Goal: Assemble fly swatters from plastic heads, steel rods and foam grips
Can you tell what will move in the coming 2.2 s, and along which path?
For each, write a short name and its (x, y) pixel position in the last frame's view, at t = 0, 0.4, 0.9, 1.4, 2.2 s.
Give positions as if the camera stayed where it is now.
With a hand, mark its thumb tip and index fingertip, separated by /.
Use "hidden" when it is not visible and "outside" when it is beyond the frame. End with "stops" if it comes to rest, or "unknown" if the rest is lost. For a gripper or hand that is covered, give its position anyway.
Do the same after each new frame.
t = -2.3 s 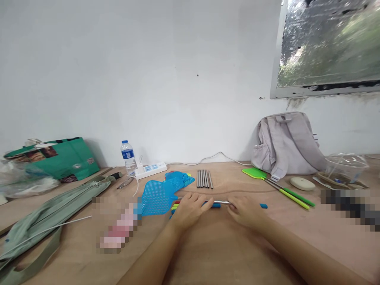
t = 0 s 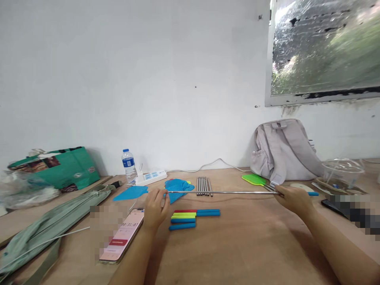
blue telescopic fly swatter: (215, 192) (211, 189) (202, 194) (194, 198) (194, 198)
left hand: (167, 196)/(170, 193) (154, 187)/(159, 187) (132, 192)/(138, 197) (121, 198)/(127, 200) (110, 203)/(120, 195)
right hand: (275, 192)/(280, 195) (270, 192)/(274, 195) (266, 192)/(271, 196) (264, 197)/(268, 200) (269, 194)/(275, 199)

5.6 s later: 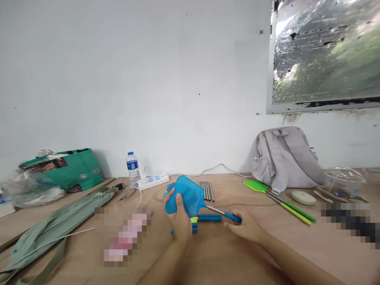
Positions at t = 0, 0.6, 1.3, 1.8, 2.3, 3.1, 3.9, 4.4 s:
blue telescopic fly swatter: (205, 206) (226, 191) (268, 197) stops
blue plastic swatter head: (180, 192) (180, 192) (180, 192) (180, 192) (179, 193) (181, 190) (186, 197) (194, 202)
telescopic steel rod: (212, 191) (212, 191) (212, 191) (212, 191) (217, 196) (233, 191) (229, 199) (222, 210)
left hand: (176, 197)/(173, 192) (181, 198)/(181, 188) (176, 202)/(180, 201) (171, 202)/(174, 196) (177, 207)/(176, 198) (172, 205)/(174, 204) (178, 193)/(177, 188) (186, 196)/(184, 191)
right hand: (226, 226)/(234, 229) (247, 202)/(243, 201) (247, 208)/(241, 206) (218, 204)/(212, 202) (226, 201)/(227, 201) (241, 198)/(242, 204) (239, 206)/(239, 210) (233, 215)/(234, 218)

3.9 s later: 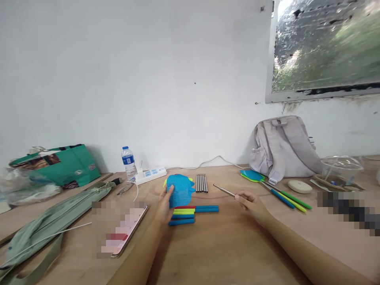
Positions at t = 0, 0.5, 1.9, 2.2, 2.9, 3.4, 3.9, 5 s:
blue plastic swatter head: (180, 191) (188, 195) (193, 198) (191, 198) (182, 190) (165, 196) (161, 197) (161, 200)
telescopic steel rod: (225, 191) (218, 201) (224, 205) (221, 204) (209, 204) (209, 199) (201, 192) (201, 191)
left hand: (174, 186)/(173, 182) (182, 189)/(181, 184) (197, 204)/(194, 199) (195, 203)/(189, 199) (188, 196)/(185, 185) (194, 202)/(198, 200) (188, 197)/(191, 191) (187, 197)/(190, 192)
right hand: (236, 197)/(236, 200) (229, 206)/(231, 208) (233, 207)/(235, 212) (230, 206)/(234, 213) (219, 208)/(222, 215) (227, 199)/(222, 199) (222, 217)/(215, 210) (221, 217)/(217, 214)

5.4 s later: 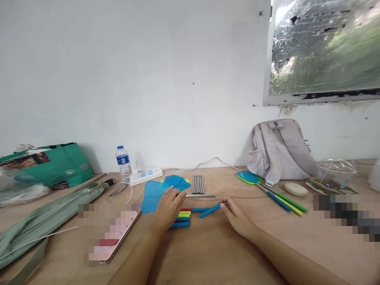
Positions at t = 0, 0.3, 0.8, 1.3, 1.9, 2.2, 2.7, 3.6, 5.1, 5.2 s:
blue plastic swatter head: (155, 196) (158, 199) (155, 202) (156, 202) (156, 202) (156, 202) (157, 203) (167, 213) (175, 213) (174, 212)
telescopic steel rod: (199, 196) (202, 197) (204, 200) (205, 201) (205, 202) (206, 203) (206, 205) (210, 213) (215, 219) (215, 217)
blue foam grip: (211, 211) (237, 209) (231, 205) (232, 204) (231, 205) (231, 205) (233, 207) (228, 214) (248, 220) (247, 219)
left hand: (183, 199)/(187, 193) (184, 200)/(189, 196) (187, 203)/(190, 199) (188, 204)/(192, 201) (188, 205)/(192, 201) (188, 205)/(193, 202) (189, 206)/(194, 203) (200, 216)/(204, 215) (209, 222)/(207, 221) (206, 221)/(203, 221)
right hand: (222, 204)/(220, 205) (234, 192)/(229, 194) (228, 206)/(221, 198) (227, 206)/(222, 202) (227, 207)/(222, 203) (227, 208)/(222, 203) (227, 209)/(222, 205) (223, 220)/(217, 213) (224, 222)/(223, 222) (226, 220)/(226, 223)

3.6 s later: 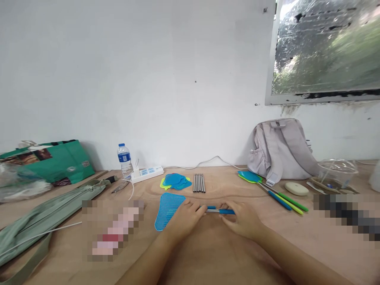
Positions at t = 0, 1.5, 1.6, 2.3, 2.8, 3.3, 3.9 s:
blue plastic swatter head: (169, 211) (177, 210) (176, 210) (165, 195) (147, 198) (117, 200) (116, 204)
telescopic steel rod: (211, 211) (216, 217) (216, 215) (215, 201) (207, 208) (205, 195) (214, 197)
blue foam grip: (230, 212) (250, 217) (250, 216) (261, 206) (248, 215) (279, 193) (302, 194)
left hand: (201, 214)/(205, 213) (210, 220)/(208, 218) (207, 219)/(204, 219) (189, 201)/(193, 198) (197, 208)/(204, 205) (169, 197)/(174, 196) (164, 200)/(168, 200)
right hand: (224, 217)/(219, 211) (225, 220)/(224, 220) (227, 218)/(227, 221) (236, 205)/(238, 210) (226, 213)/(227, 218) (256, 193)/(259, 198) (278, 192)/(285, 196)

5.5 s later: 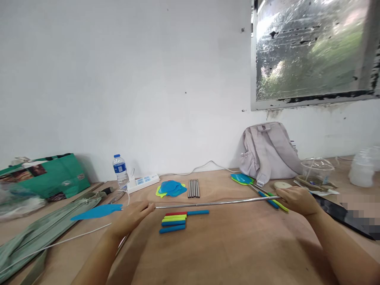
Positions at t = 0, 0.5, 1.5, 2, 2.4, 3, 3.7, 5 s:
blue plastic swatter head: (99, 211) (102, 201) (111, 204) (105, 206) (118, 203) (142, 198) (153, 198) (168, 195)
telescopic steel rod: (208, 203) (206, 196) (207, 199) (203, 200) (207, 199) (200, 202) (199, 207) (209, 199)
blue foam grip: hidden hidden (286, 195) (282, 196) (283, 197) (247, 204) (231, 213) (240, 202)
left hand: (145, 209)/(153, 210) (148, 199)/(155, 198) (100, 205)/(97, 202) (106, 202)/(90, 206) unknown
right hand: (276, 195)/(280, 196) (274, 194)/(278, 196) (275, 197)/(281, 199) (268, 199)/(274, 201) (268, 199)/(274, 200) (240, 206)/(244, 209) (223, 214)/(227, 221) (234, 204)/(236, 208)

